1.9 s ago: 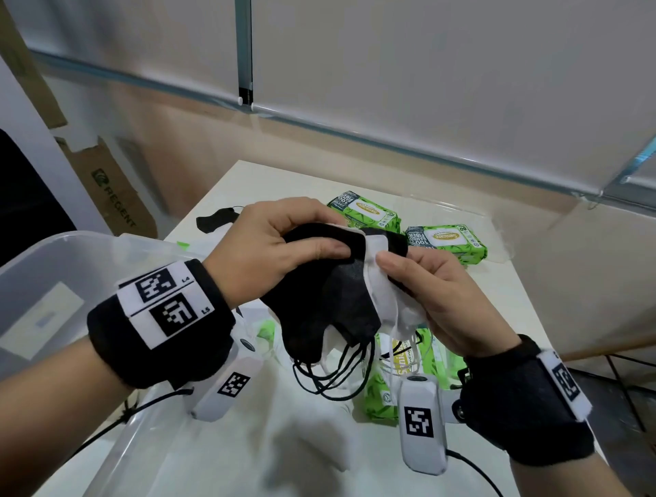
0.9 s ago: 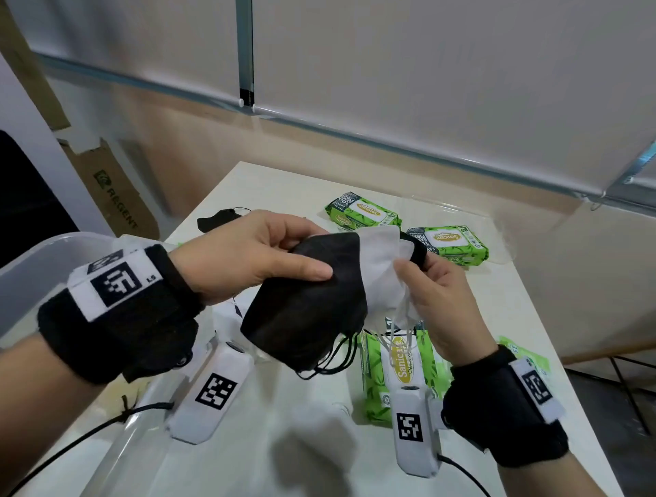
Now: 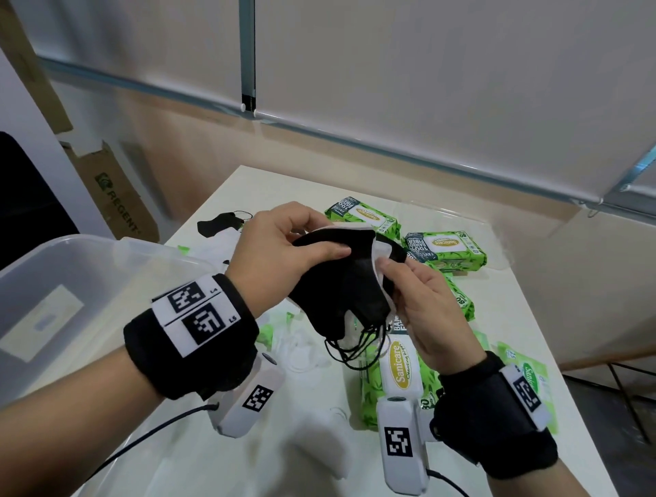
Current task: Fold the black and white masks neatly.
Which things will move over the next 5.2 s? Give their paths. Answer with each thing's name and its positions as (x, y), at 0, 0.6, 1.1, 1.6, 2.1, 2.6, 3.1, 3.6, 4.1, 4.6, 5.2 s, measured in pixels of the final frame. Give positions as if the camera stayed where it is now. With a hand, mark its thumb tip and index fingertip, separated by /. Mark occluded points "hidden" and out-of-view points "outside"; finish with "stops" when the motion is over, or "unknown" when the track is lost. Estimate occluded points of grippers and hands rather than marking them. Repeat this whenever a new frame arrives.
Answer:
stack of black and white masks: (343, 282) (346, 298) (332, 276) (354, 297) (343, 311) (354, 318) (375, 298) (421, 339) (442, 363) (436, 365) (413, 357)
white mask: (318, 443) (318, 443) (318, 443) (318, 443) (318, 443) (318, 443) (318, 443) (318, 443) (342, 389) (350, 351) (389, 354)
left hand: (353, 247)/(338, 236) (363, 271)/(360, 251) (339, 241)/(310, 228) (357, 251)/(358, 273) (359, 269)/(332, 275) (362, 260)/(350, 261) (332, 322)/(360, 258) (331, 417)/(346, 382) (321, 375)/(315, 362) (320, 345)/(320, 342) (367, 334)/(354, 319)
right hand: (374, 258)/(357, 273) (378, 260)/(359, 289) (416, 254)/(400, 261) (366, 265)/(382, 274) (359, 273)/(365, 256) (358, 278)/(358, 297) (379, 278)/(373, 266) (416, 327)/(416, 310) (439, 350)/(436, 333) (428, 353)/(426, 339) (408, 347)/(406, 333)

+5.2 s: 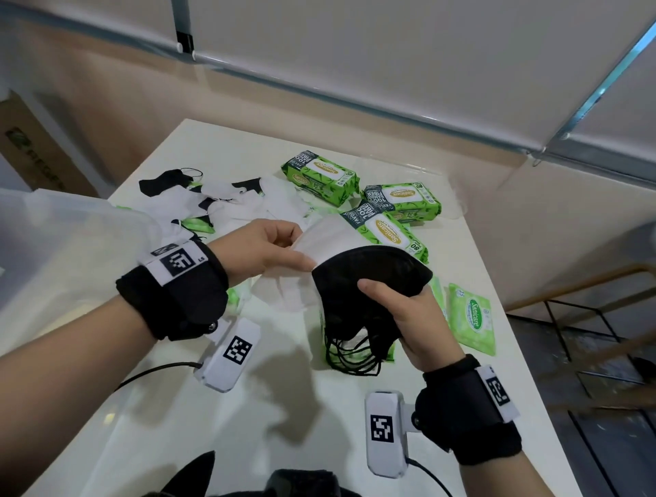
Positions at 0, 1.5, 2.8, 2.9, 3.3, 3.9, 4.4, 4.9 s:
stack of black and white masks: (364, 292) (396, 288) (420, 283) (413, 286) (396, 307) (384, 307) (371, 291) (368, 287)
white mask: hidden (284, 237) (353, 210) (352, 217) (361, 246) (271, 265) (337, 281) (353, 278)
white mask: hidden hidden (324, 237) (317, 247) (315, 272) (283, 201) (351, 234) (362, 242)
left hand: (317, 272)/(304, 259) (279, 228)/(298, 219) (312, 234)/(299, 228) (301, 236)/(288, 223) (307, 260)/(308, 238) (314, 224)/(303, 217) (338, 223)/(365, 242) (347, 236)/(376, 243)
right hand: (359, 283)/(357, 271) (391, 282)/(389, 265) (418, 281)/(411, 270) (407, 294)/(404, 277) (387, 313)/(377, 290) (380, 278)/(388, 280) (362, 278)/(392, 235) (375, 275)/(391, 260)

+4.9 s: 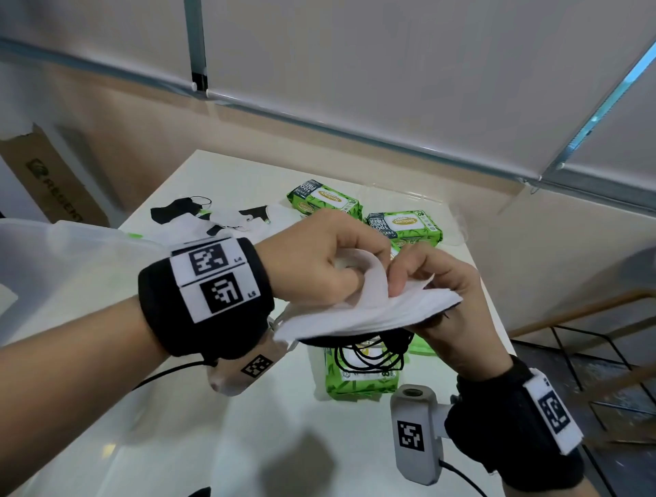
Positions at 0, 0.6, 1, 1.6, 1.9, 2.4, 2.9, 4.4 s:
stack of black and white masks: (374, 323) (370, 315) (362, 320) (353, 333) (352, 335) (351, 332) (351, 332) (344, 307)
white mask: (359, 313) (343, 293) hidden hidden hidden hidden hidden hidden
white mask: (367, 277) (313, 213) (315, 270) (250, 274) (281, 283) (334, 273) (296, 258) (330, 250)
left hand: (353, 270)/(380, 278) (304, 194)/(308, 179) (323, 256)/(334, 255) (240, 234)/(257, 237) (276, 264)/(300, 275) (338, 283)/(349, 289) (302, 228)/(313, 224) (341, 233)/(328, 236)
right hand: (380, 311)/(396, 297) (365, 325)/(384, 306) (356, 335)/(365, 313) (355, 347)/(355, 323) (358, 349)/(354, 323) (354, 334)/(350, 317) (352, 334)/(343, 318) (356, 291)/(351, 288)

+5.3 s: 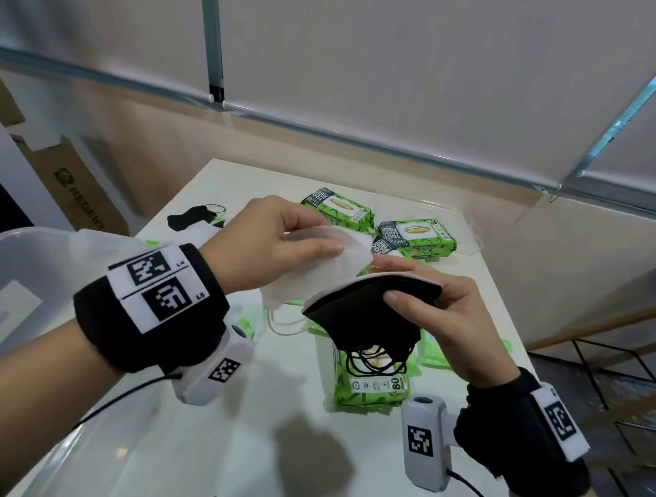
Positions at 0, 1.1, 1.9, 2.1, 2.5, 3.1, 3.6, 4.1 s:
stack of black and white masks: (367, 313) (362, 324) (350, 326) (349, 324) (360, 326) (354, 332) (378, 321) (373, 310)
white mask: (320, 266) (323, 275) (343, 258) (344, 255) (308, 293) (373, 273) hidden hidden
left hand: (347, 242)/(336, 250) (351, 257)/(319, 256) (339, 236)/(335, 239) (344, 239)/(340, 223) (310, 256)/(332, 259) (369, 289)/(374, 280) (391, 270)/(394, 265) (318, 258)/(319, 255)
right hand: (390, 301)/(376, 279) (386, 313)/(371, 282) (364, 302)/(350, 291) (360, 300)/(354, 301) (367, 305)/(364, 297) (341, 309)/(344, 295) (374, 306)/(370, 308) (372, 302)/(366, 291)

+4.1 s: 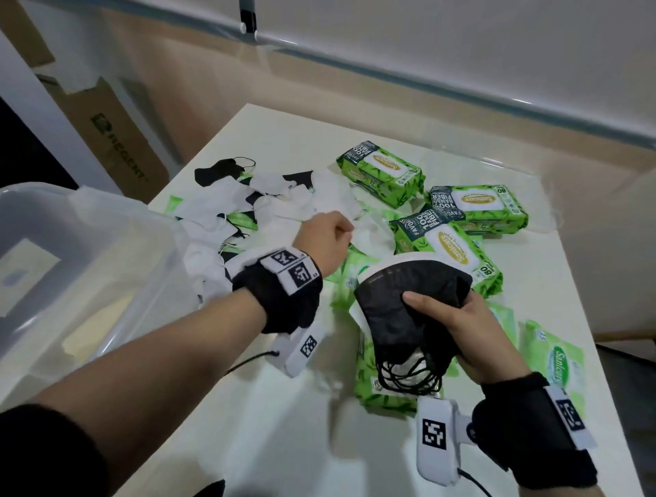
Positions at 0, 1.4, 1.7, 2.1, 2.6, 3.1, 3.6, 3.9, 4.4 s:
stack of black and white masks: (408, 309) (412, 283) (419, 290) (411, 324) (376, 333) (364, 327) (356, 321) (369, 322) (382, 320)
bunch of white masks: (279, 220) (304, 222) (332, 207) (335, 218) (321, 254) (302, 254) (307, 257) (313, 245) (313, 240)
black mask: (330, 244) (330, 244) (339, 251) hidden hidden hidden hidden hidden (302, 302)
left hand: (348, 233)/(350, 228) (296, 231)/(288, 219) (330, 219)/(319, 210) (341, 200)/(341, 193) (344, 253)/(345, 237) (352, 278)/(341, 268) (363, 287)/(359, 273) (343, 242)/(340, 252) (334, 233)/(341, 233)
right hand: (408, 300)/(402, 283) (414, 273)/(406, 260) (420, 280)/(411, 265) (416, 319)/(403, 293) (373, 322)/(374, 295) (355, 318)/(357, 304) (339, 321)/(364, 304) (353, 330)/(404, 276) (389, 317)/(384, 286)

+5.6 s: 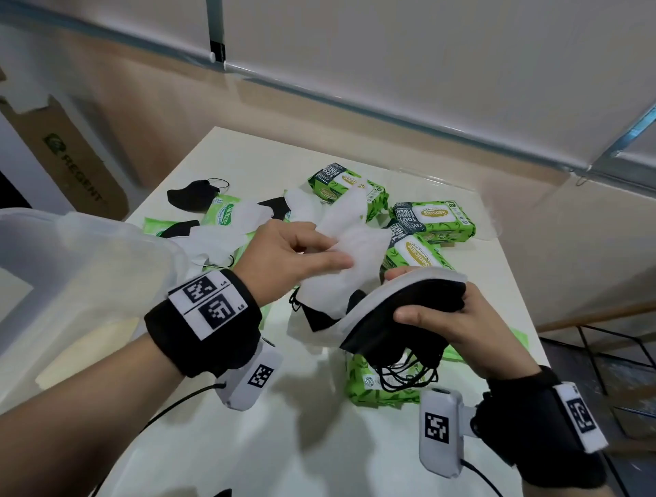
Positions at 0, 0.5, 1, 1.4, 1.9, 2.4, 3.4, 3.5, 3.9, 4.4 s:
stack of black and white masks: (400, 316) (406, 298) (412, 305) (382, 311) (415, 298) (412, 309) (417, 336) (423, 341) (414, 353) (430, 353)
bunch of white masks: (343, 261) (349, 241) (334, 235) (331, 228) (315, 221) (308, 238) (338, 339) (347, 343) (323, 307) (368, 320)
black mask: (323, 316) (324, 309) (306, 292) (308, 292) (332, 278) (281, 380) stops
left hand: (355, 260)/(347, 258) (364, 246)/(356, 264) (331, 245)/(324, 212) (324, 221)/(328, 242) (322, 228)/(316, 234) (319, 236)/(301, 250) (385, 320)/(397, 296) (374, 331)/(389, 287) (344, 276)/(358, 240) (402, 305)/(390, 299)
right hand: (398, 316)/(390, 285) (407, 293)/(404, 279) (433, 299)/(410, 276) (373, 310)/(368, 290) (412, 287)/(414, 274) (406, 306)/(410, 289) (393, 330)/(391, 327) (394, 333)/(388, 320) (390, 345)/(389, 337) (415, 340)/(409, 332)

